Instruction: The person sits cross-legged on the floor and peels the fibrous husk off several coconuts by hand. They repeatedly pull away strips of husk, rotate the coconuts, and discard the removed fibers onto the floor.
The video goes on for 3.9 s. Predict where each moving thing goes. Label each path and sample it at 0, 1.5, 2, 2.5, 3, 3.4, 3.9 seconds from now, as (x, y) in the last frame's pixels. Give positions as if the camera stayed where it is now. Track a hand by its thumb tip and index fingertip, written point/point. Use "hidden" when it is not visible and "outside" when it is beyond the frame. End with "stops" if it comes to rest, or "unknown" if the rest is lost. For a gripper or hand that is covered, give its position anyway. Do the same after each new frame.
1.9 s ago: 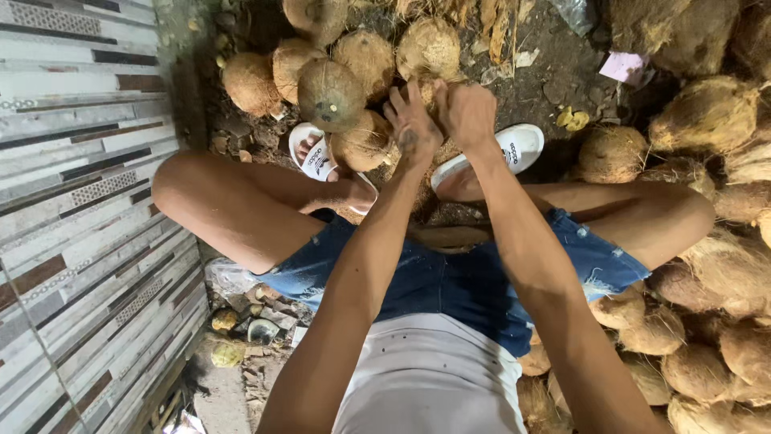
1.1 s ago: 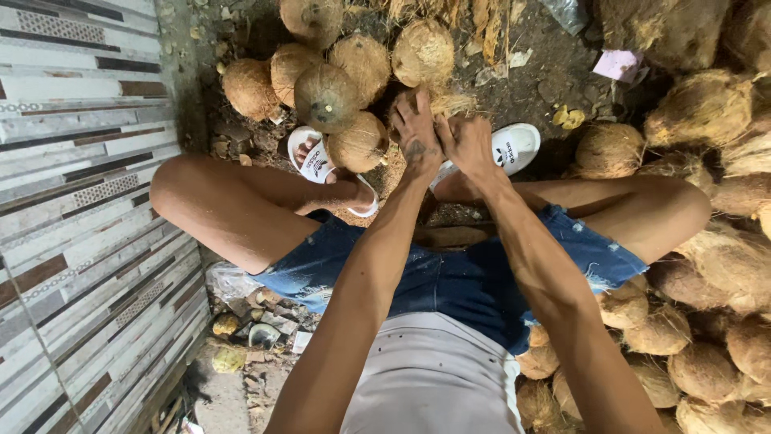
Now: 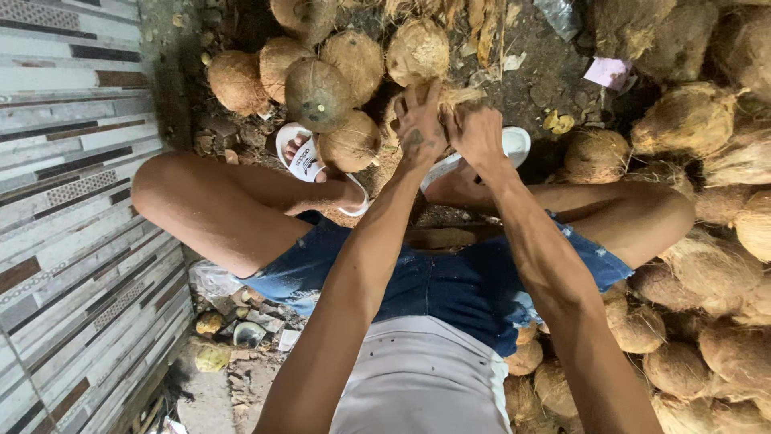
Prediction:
tuft of coconut husk: (463, 98) (475, 88) (480, 93) (482, 83) (477, 105) (473, 99) hidden
left hand: (431, 95)/(443, 52) (450, 124)/(444, 68) (450, 123)/(444, 76) (440, 116)/(443, 78) (454, 148)/(421, 113) (457, 148)/(442, 80) (466, 113)/(449, 94)
right hand: (452, 111)/(462, 136) (453, 103)/(461, 130) (460, 110)/(477, 137) (452, 92)/(464, 129) (451, 122)/(474, 148) (448, 115)/(459, 140) (431, 135)/(431, 143)

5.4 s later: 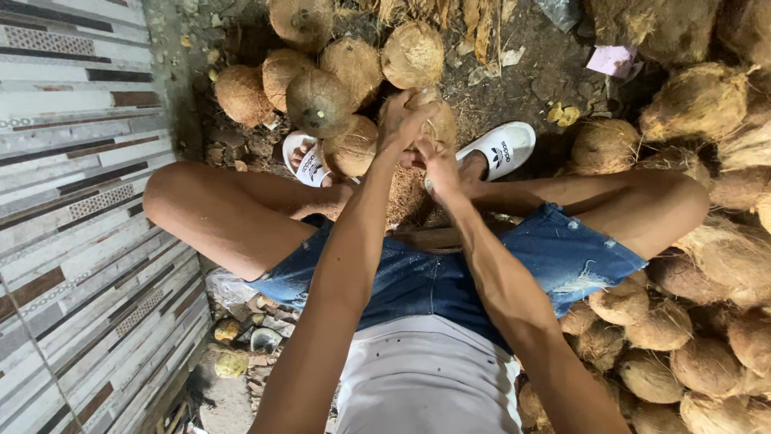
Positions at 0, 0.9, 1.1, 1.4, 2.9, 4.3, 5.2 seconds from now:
brown fibrous coconut: (422, 122) (427, 119) (429, 120) (424, 124) (408, 106) (401, 99) (385, 79)
tuft of coconut husk: hidden (432, 159) (440, 167) (432, 170) (416, 158) (429, 166) (465, 194)
left hand: (444, 114)/(419, 95) (452, 99)/(420, 87) (450, 109)/(412, 94) (468, 135)/(419, 99) (415, 77)/(377, 90) (439, 95)/(363, 62) (429, 90)/(376, 75)
right hand: (420, 132)/(420, 159) (424, 126)/(406, 159) (421, 153)/(412, 161) (420, 158)/(421, 156) (405, 159)/(418, 186) (417, 178)/(429, 181) (473, 186)/(463, 218)

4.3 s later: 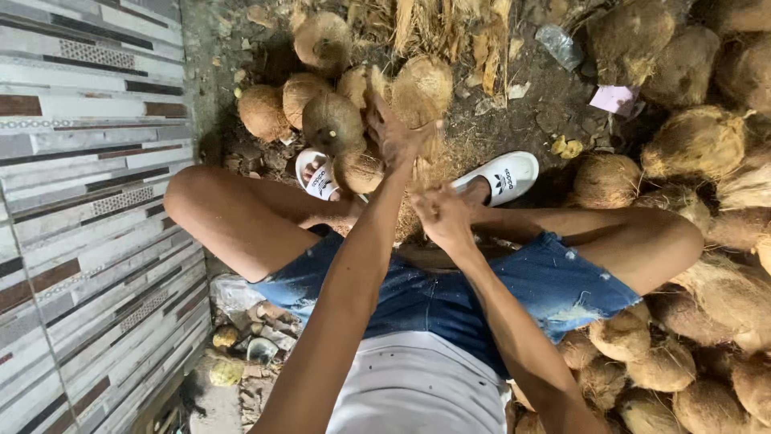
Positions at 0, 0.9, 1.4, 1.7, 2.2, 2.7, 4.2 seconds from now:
brown fibrous coconut: (407, 130) (394, 111) (394, 117) (393, 119) (396, 118) (400, 102) (443, 194)
tuft of coconut husk: (428, 193) (458, 220) (464, 135) (479, 60) outside outside hidden
left hand: (442, 129)/(374, 96) (434, 124)/(386, 107) (428, 121)/(369, 100) (420, 132)/(366, 108) (423, 139)/(369, 117) (426, 130)/(383, 117) (419, 220)/(392, 182)
right hand: (417, 203)/(428, 207) (467, 214)/(457, 243) (449, 160)/(465, 151) (464, 78)/(477, 81) (446, 24)/outside (436, 25)/outside (474, 223)/(484, 165)

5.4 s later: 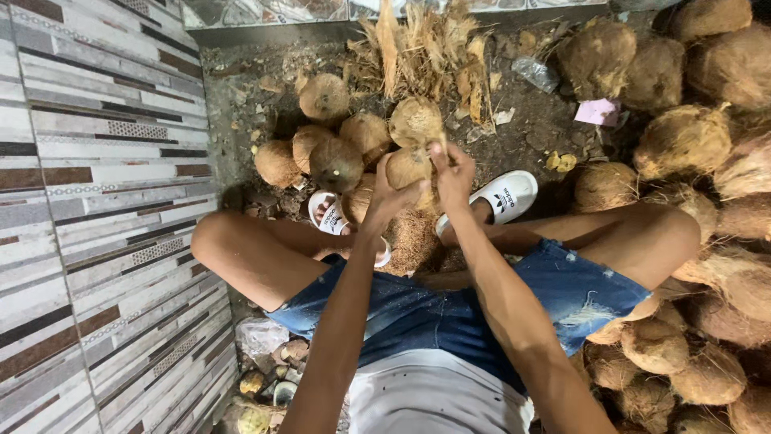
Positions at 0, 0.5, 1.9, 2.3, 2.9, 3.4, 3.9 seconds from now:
left hand: (428, 189)/(391, 161) (426, 184)/(391, 160) (416, 162)/(408, 145) (411, 158)/(410, 143) (412, 157)/(412, 145) (432, 151)/(426, 145) (423, 188)/(398, 145)
right hand: (435, 148)/(435, 145) (416, 159)/(415, 152) (418, 146)/(418, 138) (409, 147)/(409, 142) (406, 142)/(408, 139) (440, 133)/(434, 139) (396, 147)/(390, 158)

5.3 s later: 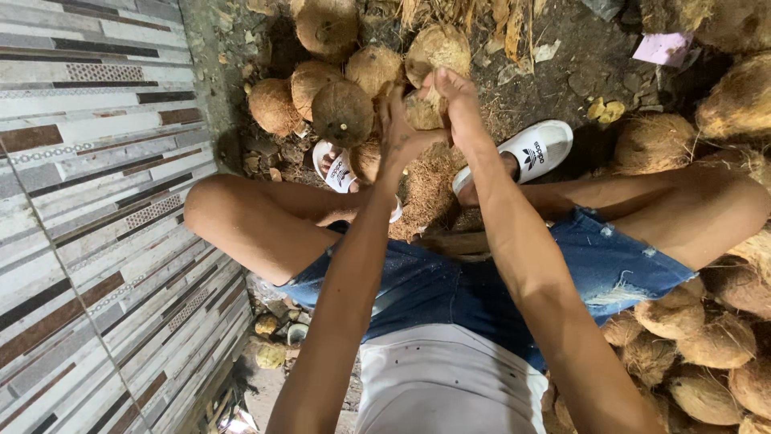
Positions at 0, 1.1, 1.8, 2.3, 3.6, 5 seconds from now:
brown fibrous coconut: (424, 112) (420, 110) (406, 113) (409, 109) (404, 117) (443, 189)
left hand: (454, 136)/(399, 85) (446, 131)/(396, 84) (446, 125)/(389, 89) (443, 140)/(401, 77) (433, 128)/(397, 84) (409, 180)/(420, 149)
right hand: (443, 67)/(424, 88) (420, 73)/(417, 58) (431, 56)/(422, 74) (440, 57)/(421, 91) (403, 73)/(410, 98) (522, 132)/(496, 171)

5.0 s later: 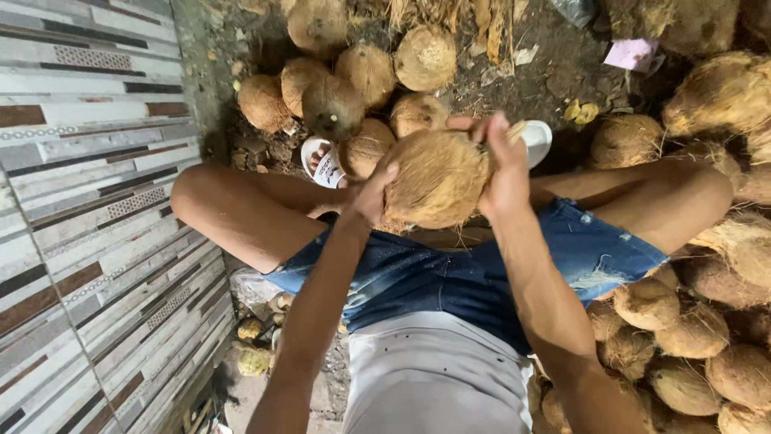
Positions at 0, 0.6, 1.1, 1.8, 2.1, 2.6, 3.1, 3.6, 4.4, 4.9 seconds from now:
brown fibrous coconut: (434, 178) (430, 210) (415, 220) (435, 213) (432, 202) (429, 197) (434, 207) (430, 195) (447, 184) (430, 152)
pale strip of coconut husk: (511, 133) (508, 193) (472, 221) (510, 192) (511, 205) (494, 178) (513, 193) (481, 175) (600, 141) (618, 134)
left hand: (402, 168)/(411, 142) (398, 186)/(428, 170) (389, 170)/(415, 177) (386, 255)/(412, 172) (358, 240)/(382, 176) (340, 223)/(365, 172) (350, 207)/(376, 166) (376, 193)/(405, 154) (386, 172)/(424, 148) (367, 170)/(400, 135)
right hand: (508, 116)/(484, 155) (545, 170)/(508, 228) (440, 254)/(428, 226) (536, 155)/(514, 211) (529, 188)/(518, 230) (499, 208)/(492, 167) (548, 159)/(535, 214) (491, 191)/(463, 172) (616, 159)/(571, 181) (637, 156)/(554, 185)

